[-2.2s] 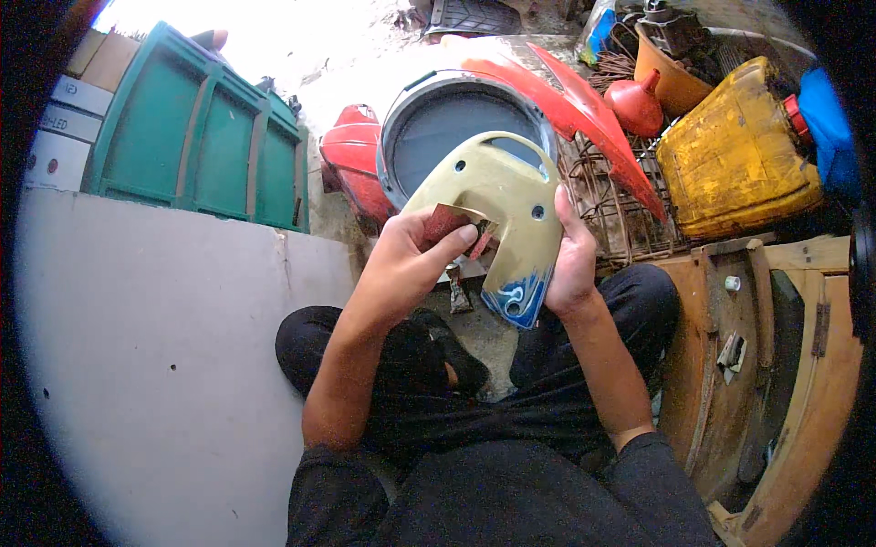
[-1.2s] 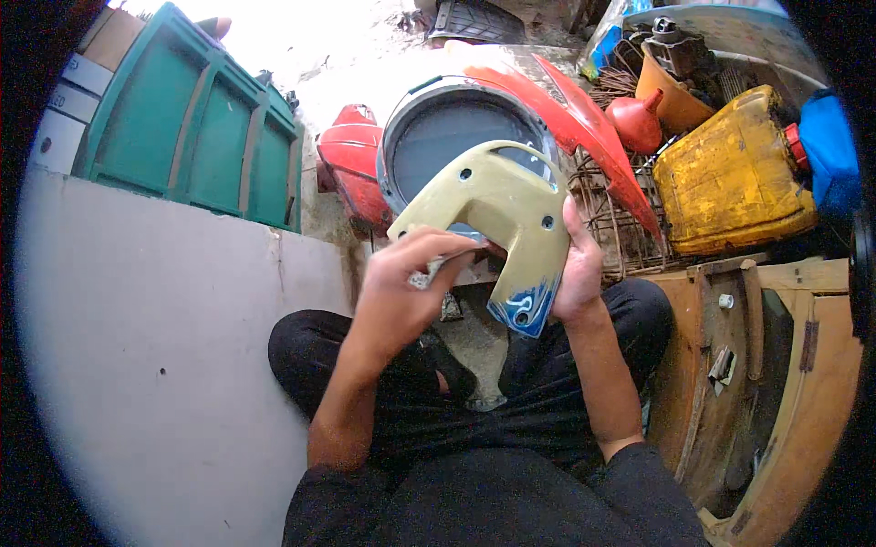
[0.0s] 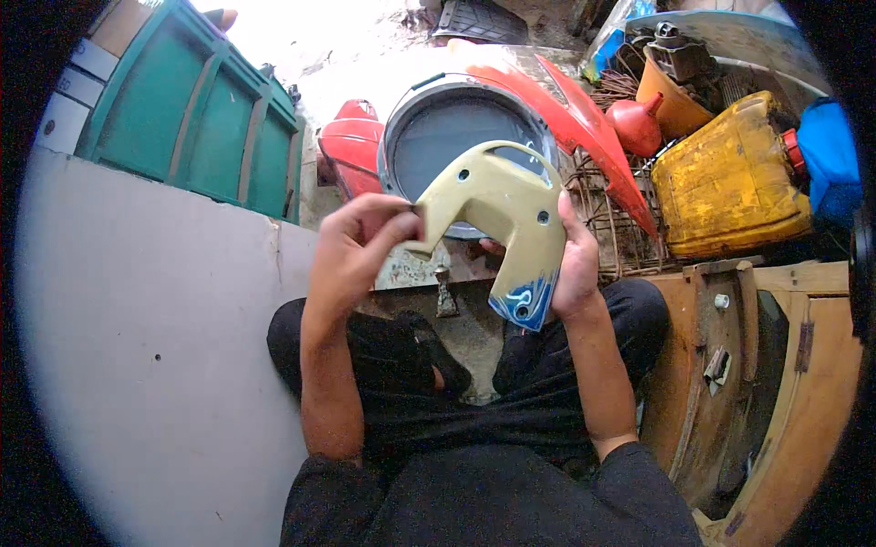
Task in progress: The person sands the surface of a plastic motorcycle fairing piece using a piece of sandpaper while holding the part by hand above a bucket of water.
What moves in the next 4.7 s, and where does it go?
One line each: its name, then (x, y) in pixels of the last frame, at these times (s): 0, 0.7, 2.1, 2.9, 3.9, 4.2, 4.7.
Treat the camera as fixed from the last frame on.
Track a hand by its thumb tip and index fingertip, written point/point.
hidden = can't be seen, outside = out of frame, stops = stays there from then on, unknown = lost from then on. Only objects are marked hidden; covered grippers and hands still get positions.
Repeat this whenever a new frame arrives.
beige and blue plastic fairing piece: (506, 201) (517, 177) (518, 168) (509, 169) (524, 171) stops
left hand: (411, 221)/(410, 210) (425, 247)/(416, 238) (429, 248)/(427, 244) (429, 250)/(419, 246) (444, 247)/(436, 246) (439, 247)/(433, 243) (438, 252)/(428, 248)
right hand: (570, 191)/(513, 182) (578, 197)/(542, 191) (578, 194)/(545, 183) (571, 194)/(540, 184) (584, 195)/(551, 185) stops

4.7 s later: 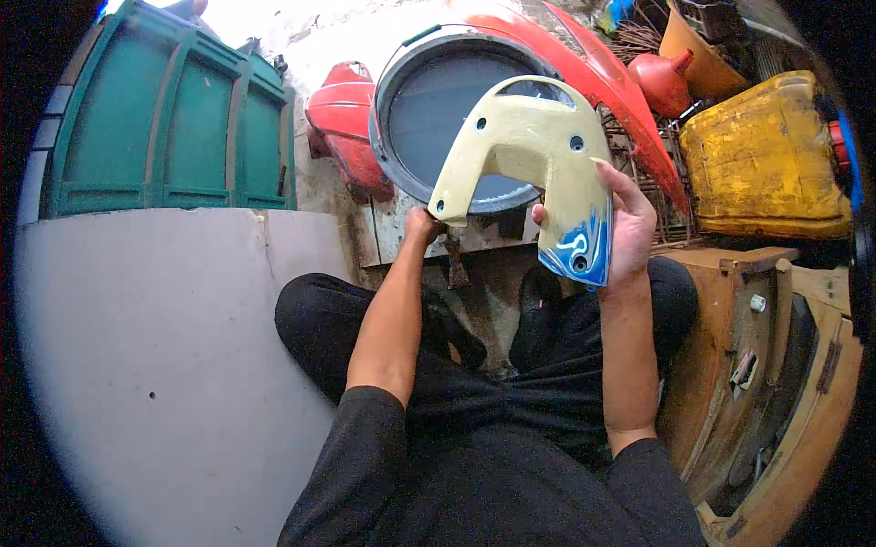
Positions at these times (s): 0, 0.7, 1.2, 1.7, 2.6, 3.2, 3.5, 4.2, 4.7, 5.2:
beige and blue plastic fairing piece: (534, 137) (533, 133) (533, 142) (510, 169) (512, 170) (504, 168) (509, 169) (525, 162) stops
reddish-brown sandpaper piece: hidden (439, 236) (476, 294) (511, 260) (547, 308) (511, 256) (534, 269) (520, 277) (540, 264) (523, 282)
left hand: (444, 216)/(434, 211) (445, 226)/(441, 221) (465, 303)/(460, 283) (507, 269)/(500, 236) (518, 316)/(545, 299) (516, 257)/(522, 233) (521, 279)/(542, 249) (507, 284)/(520, 259) (518, 292)/(554, 263) (513, 285)/(533, 255)
right hand: (611, 164)/(569, 147) (616, 157)/(571, 128) (614, 163)/(558, 135) (584, 176)/(528, 162) (585, 175)/(522, 154) (573, 176)/(524, 166) (577, 175)/(518, 164) (595, 172)/(537, 150) (598, 173)/(539, 145) (587, 177)/(529, 156)

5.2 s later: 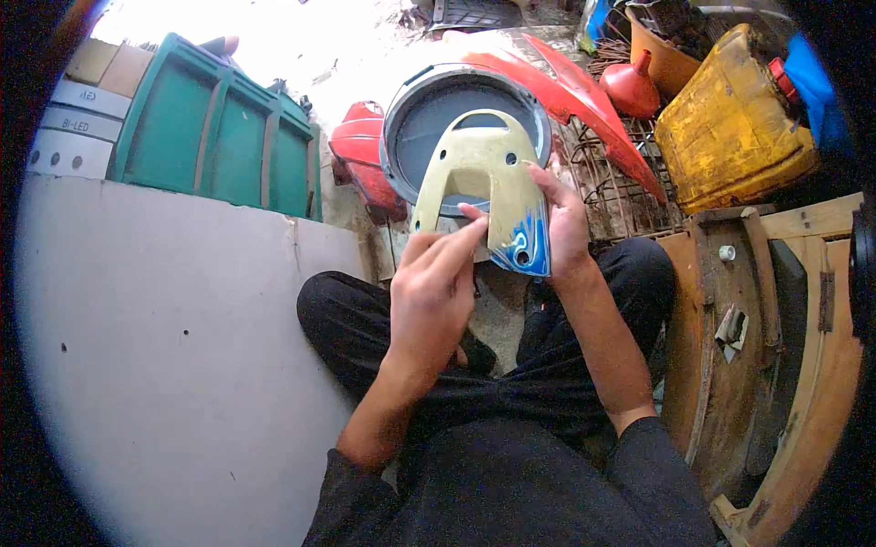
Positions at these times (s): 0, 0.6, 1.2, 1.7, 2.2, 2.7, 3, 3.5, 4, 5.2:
beige and blue plastic fairing piece: (485, 164) (489, 166) (483, 166) (477, 165) (478, 161) (478, 166) (478, 163) (474, 165) (493, 149) (539, 151)
reddish-brown sandpaper piece: (480, 243) (505, 260) (487, 246) (488, 223) (523, 295) (487, 270) (473, 259) (502, 256) (477, 288) (451, 244)
left hand: (474, 248)/(484, 220) (496, 288)/(525, 256) (492, 282)/(508, 247) (474, 249)/(492, 213) (491, 311)/(520, 291) (493, 305)/(509, 271) (462, 288)/(476, 256) (504, 293)/(520, 258) (470, 289)/(475, 278) (460, 243)/(458, 234)

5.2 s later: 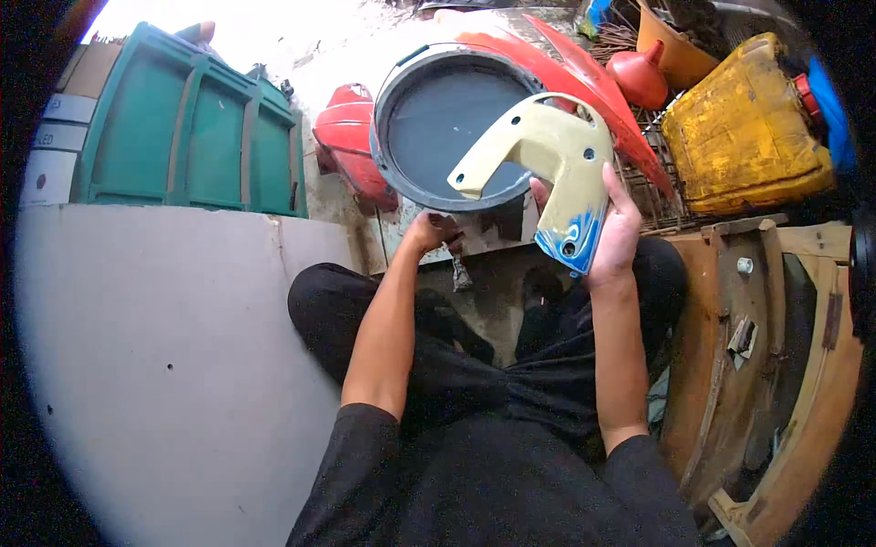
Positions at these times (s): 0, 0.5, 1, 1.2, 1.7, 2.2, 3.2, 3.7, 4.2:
left hand: (458, 234)/(455, 225) (442, 226)/(443, 230) (445, 243)/(437, 235) (442, 239)/(440, 232) (440, 230)/(438, 221) (439, 237)/(441, 225) (445, 235)/(439, 227) (442, 234)/(434, 223) (448, 235)/(443, 226)

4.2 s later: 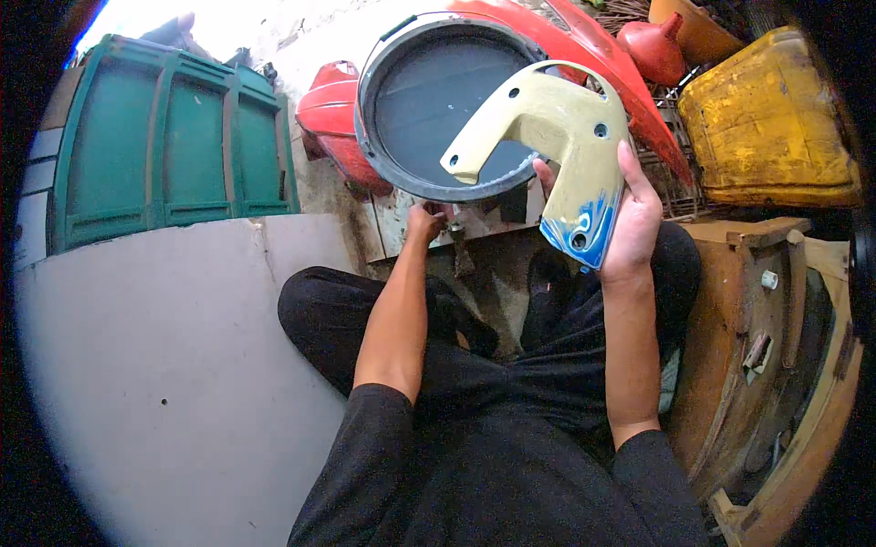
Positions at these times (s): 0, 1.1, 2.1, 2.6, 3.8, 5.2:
beige and blue plastic fairing piece: (563, 122) (560, 121) (535, 128) (535, 132) (547, 131) (532, 139)
reddish-brown sandpaper piece: (442, 212) (436, 212) (480, 213) (496, 214) (550, 269) (504, 236)
left hand: (445, 216)/(440, 206) (437, 213)/(438, 210) (479, 220)/(475, 199) (495, 228)/(494, 196) (522, 295)/(547, 277) (499, 246)/(515, 217)
right hand: (633, 141)/(585, 114) (630, 141)/(580, 114) (607, 141)/(552, 120) (602, 148)/(547, 132) (617, 150)/(564, 123) (594, 159)/(545, 136)

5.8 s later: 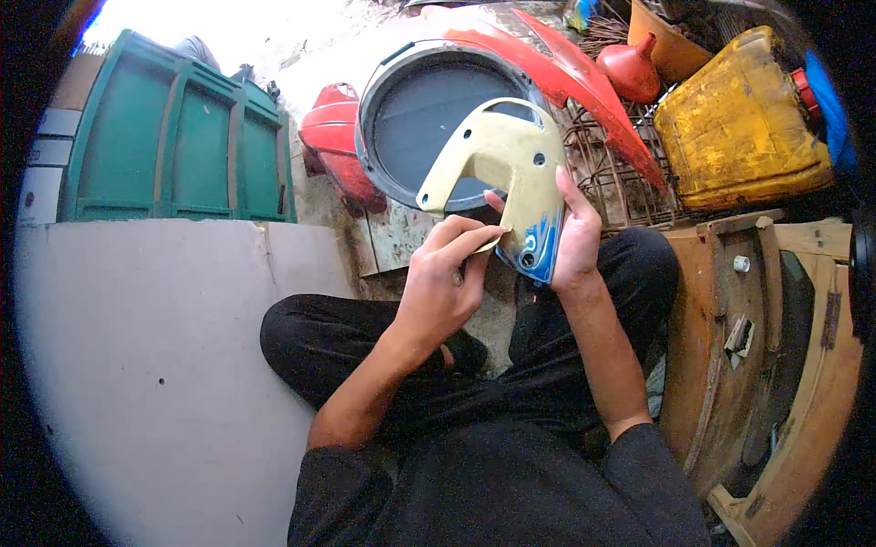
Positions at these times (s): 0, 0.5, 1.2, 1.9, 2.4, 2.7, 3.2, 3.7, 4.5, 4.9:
beige and blue plastic fairing piece: (511, 156) (518, 152) (519, 152) (523, 152) (529, 152) (522, 152) (522, 149) (525, 148) hidden hidden
reddish-brown sandpaper piece: (487, 243) (507, 271) (483, 241) (507, 257) (489, 258) (493, 251) (479, 248) (499, 269) (481, 243) (510, 273)
left hand: (481, 252)/(498, 229) (490, 281)/(518, 257) (484, 245)/(490, 234) (490, 274)/(505, 236) (472, 272)/(489, 240) (480, 265)/(495, 227) (473, 258)/(490, 227) (487, 280)/(513, 255) (472, 253)/(487, 224) (493, 283)/(519, 253)
right hand: (566, 169)/(522, 153) (569, 167)/(528, 149) (572, 167)/(531, 149) (575, 167)/(538, 145) (578, 165)/(545, 144) (573, 168)/(537, 145) (574, 168)/(539, 144) (579, 168)/(545, 143) unknown

